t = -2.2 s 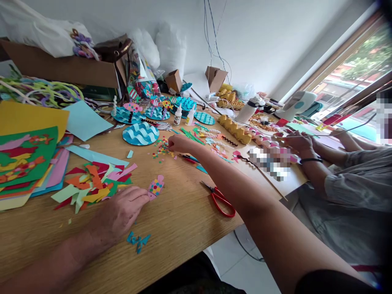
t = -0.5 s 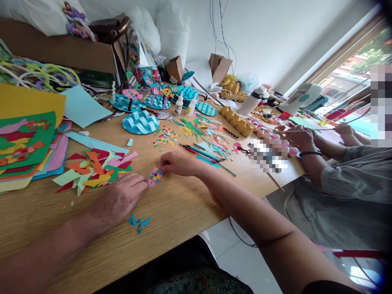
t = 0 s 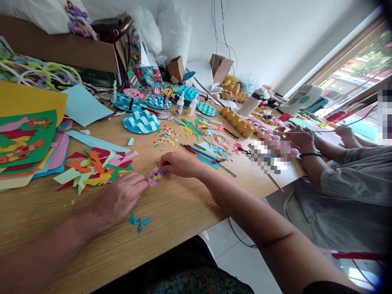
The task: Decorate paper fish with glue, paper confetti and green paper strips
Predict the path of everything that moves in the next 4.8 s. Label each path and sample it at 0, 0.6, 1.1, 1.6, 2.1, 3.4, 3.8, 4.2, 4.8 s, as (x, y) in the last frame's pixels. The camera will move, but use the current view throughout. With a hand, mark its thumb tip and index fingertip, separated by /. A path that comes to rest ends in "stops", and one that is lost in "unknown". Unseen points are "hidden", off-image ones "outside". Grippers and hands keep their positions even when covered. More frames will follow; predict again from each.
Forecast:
left hand: (144, 187)/(151, 188) (143, 188)/(153, 187) (142, 188)/(152, 188) (143, 189)/(152, 188) (143, 188)/(152, 188) (147, 168)/(161, 170) (152, 169)/(163, 172) (152, 169)/(163, 173) (149, 168)/(162, 170)

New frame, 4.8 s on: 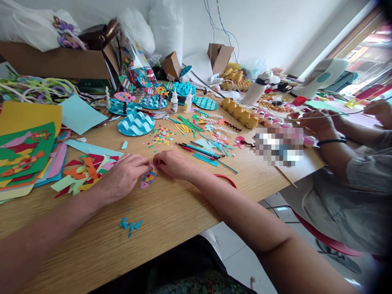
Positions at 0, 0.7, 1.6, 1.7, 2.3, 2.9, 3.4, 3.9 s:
pink paper fish with colorful dots: (149, 177) (148, 177) (148, 176) (148, 176) (147, 172) (146, 172) (130, 167) (104, 167)
left hand: (140, 170)/(154, 171) (141, 169)/(155, 171) (130, 169)/(146, 168) (129, 175)/(145, 177) (130, 187)/(138, 185) (139, 177)/(140, 167) (131, 168)/(135, 166) (109, 167)/(107, 170)
right hand: (158, 164)/(154, 166) (158, 165)/(153, 166) (158, 165)/(154, 167) (159, 165)/(154, 167) (157, 163)/(155, 163) (157, 161)/(154, 156) (147, 157)/(148, 155) (149, 158)/(149, 157)

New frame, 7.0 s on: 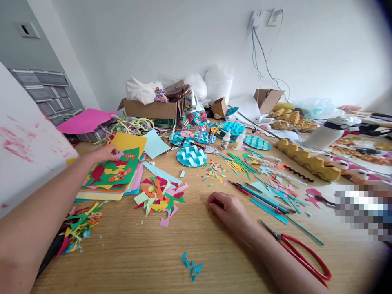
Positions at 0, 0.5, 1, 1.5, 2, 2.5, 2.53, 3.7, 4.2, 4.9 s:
plain pink paper fish: (117, 155) (127, 151) (141, 146) (209, 221) (214, 221) (209, 221) stops
red-handled scissors: (296, 250) (296, 250) (296, 250) (296, 250) (294, 255) (297, 248) (296, 248) (300, 240) stops
right hand: (213, 204)/(209, 207) (214, 205)/(209, 208) (214, 205)/(208, 206) (270, 233)/(267, 233) (295, 252)/(289, 250) (297, 245)/(290, 240) (297, 245)/(291, 240) (267, 254)/(262, 258) (271, 246)/(281, 263) (223, 195)/(214, 193)

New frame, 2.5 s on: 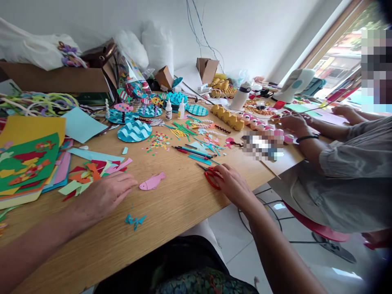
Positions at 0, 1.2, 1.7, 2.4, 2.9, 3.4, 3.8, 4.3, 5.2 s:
left hand: (132, 188)/(138, 189) (117, 243)/(135, 216) (104, 222)/(127, 218) (146, 201)/(156, 201) (139, 196)/(154, 193) (126, 186)/(144, 184) (116, 179)/(131, 181) stops
right hand: (213, 174)/(211, 173) (193, 187)/(191, 191) (196, 181)/(200, 188) (159, 157)/(152, 158) (154, 154)/(151, 157) (156, 151)/(153, 155) (156, 149)/(151, 151) (169, 132)/(170, 124) (165, 115)/(168, 114)

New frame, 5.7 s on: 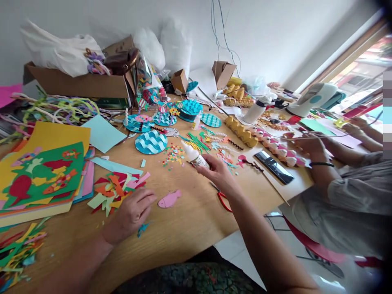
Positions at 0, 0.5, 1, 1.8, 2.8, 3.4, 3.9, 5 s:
white glue bottle: (195, 158) (203, 171) (189, 182) (180, 180) (177, 182) stops
left hand: (148, 202)/(159, 200) (163, 210)/(168, 209) (158, 229)/(166, 209) (162, 211)/(167, 197) stops
right hand: (196, 168)/(195, 162) (205, 173)/(207, 172) (187, 187)/(188, 179) (172, 187)/(177, 183) (170, 188)/(175, 186) (169, 188)/(174, 186) stops

